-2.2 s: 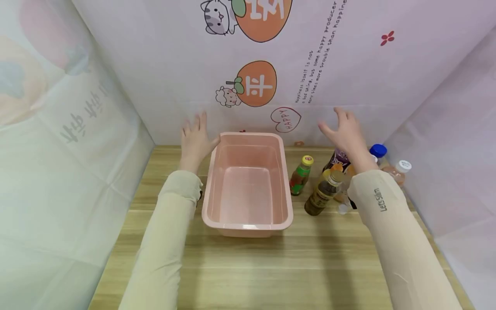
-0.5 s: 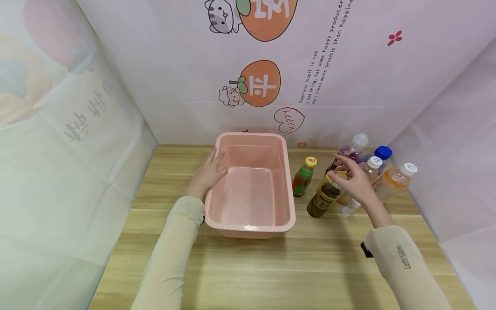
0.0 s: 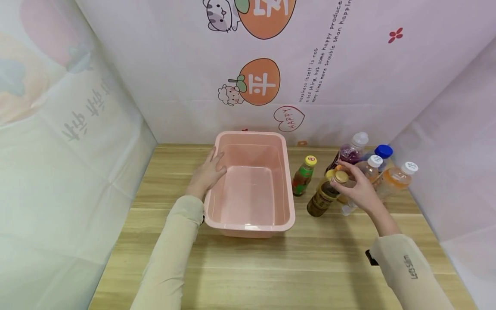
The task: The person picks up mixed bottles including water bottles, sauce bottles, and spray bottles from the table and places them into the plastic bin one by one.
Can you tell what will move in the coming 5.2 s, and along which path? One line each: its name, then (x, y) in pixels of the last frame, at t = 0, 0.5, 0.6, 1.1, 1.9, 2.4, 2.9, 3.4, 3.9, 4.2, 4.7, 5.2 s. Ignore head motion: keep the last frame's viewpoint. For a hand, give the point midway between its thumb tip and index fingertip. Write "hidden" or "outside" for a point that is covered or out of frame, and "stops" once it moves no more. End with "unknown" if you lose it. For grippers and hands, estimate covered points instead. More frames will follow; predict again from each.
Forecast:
amber sauce bottle with gold cap: (325, 195) (324, 195) (323, 195) (321, 195) (321, 168) (302, 145) (264, 141) (250, 150) (242, 158) (237, 159) (233, 162) (233, 163)
right hand: (340, 171) (342, 171) (342, 171) (338, 170) (345, 134) (325, 102) (275, 99) (256, 118) (247, 127) (243, 129) (241, 134) (240, 137)

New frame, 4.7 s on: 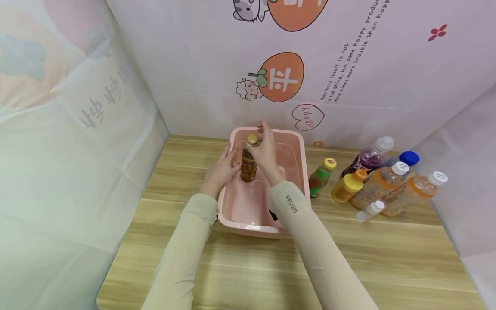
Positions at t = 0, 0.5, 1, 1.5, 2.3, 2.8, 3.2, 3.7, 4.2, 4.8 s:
orange-label bottle with white cap: (378, 185) (378, 185) (378, 185) (378, 185) (378, 185) (378, 185) (378, 185) (385, 185) (385, 185) (389, 183)
right hand: (259, 132) (258, 134) (262, 130) (299, 120) (391, 133) (414, 150) (412, 159) (408, 164) (408, 164) (414, 155)

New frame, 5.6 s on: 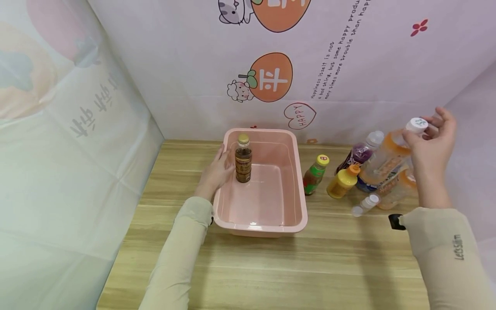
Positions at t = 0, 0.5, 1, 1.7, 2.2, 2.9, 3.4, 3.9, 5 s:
orange-label bottle with white cap: (387, 158) (386, 143) (368, 131) (305, 130) (285, 131) (266, 151) (261, 160) stops
right hand: (424, 119) (422, 100) (402, 84) (327, 84) (297, 88) (275, 118) (272, 131) (271, 135) (277, 128)

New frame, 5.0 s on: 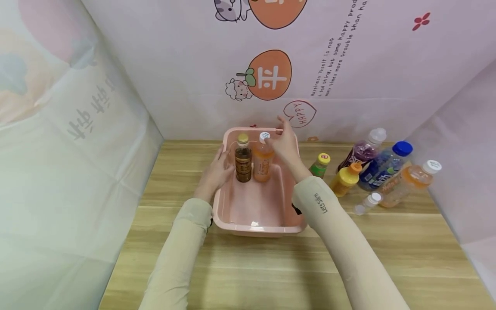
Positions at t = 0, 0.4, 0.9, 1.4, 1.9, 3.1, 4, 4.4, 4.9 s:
orange-label bottle with white cap: (408, 183) (408, 183) (408, 183) (408, 183) (408, 183) (406, 183) (410, 183) (416, 178) (425, 166)
right hand: (277, 127) (297, 113) (344, 104) (408, 107) (441, 132) (441, 162) (450, 160) (457, 152) (473, 136)

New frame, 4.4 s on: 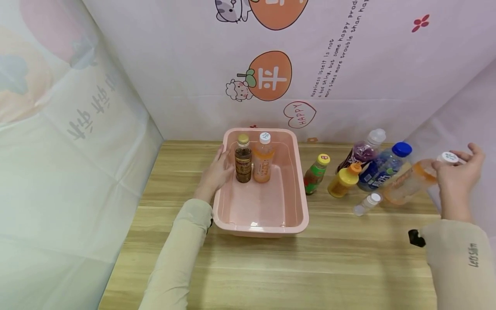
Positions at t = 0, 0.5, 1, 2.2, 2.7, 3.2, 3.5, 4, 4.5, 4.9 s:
orange-label bottle with white cap: (416, 178) (425, 167) hidden (306, 145) (274, 159) (254, 169) (250, 174) (244, 177) (239, 178) (238, 178)
right hand: (456, 152) (472, 137) unknown

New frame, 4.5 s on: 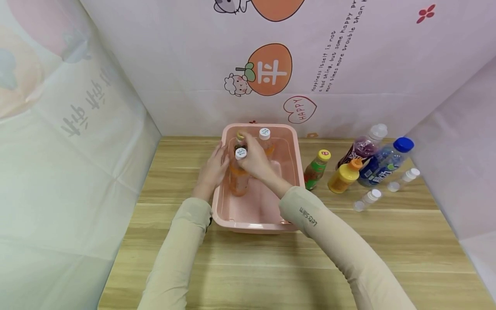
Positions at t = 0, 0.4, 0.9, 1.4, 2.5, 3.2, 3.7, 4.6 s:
green-label sauce bottle with yellow cap: (315, 171) (315, 171) (315, 171) (315, 171) (315, 171) (318, 171) (318, 172) (331, 142)
right hand: (244, 146) (241, 148) (246, 144) (284, 128) (330, 145) (329, 149) (330, 148) (348, 99)

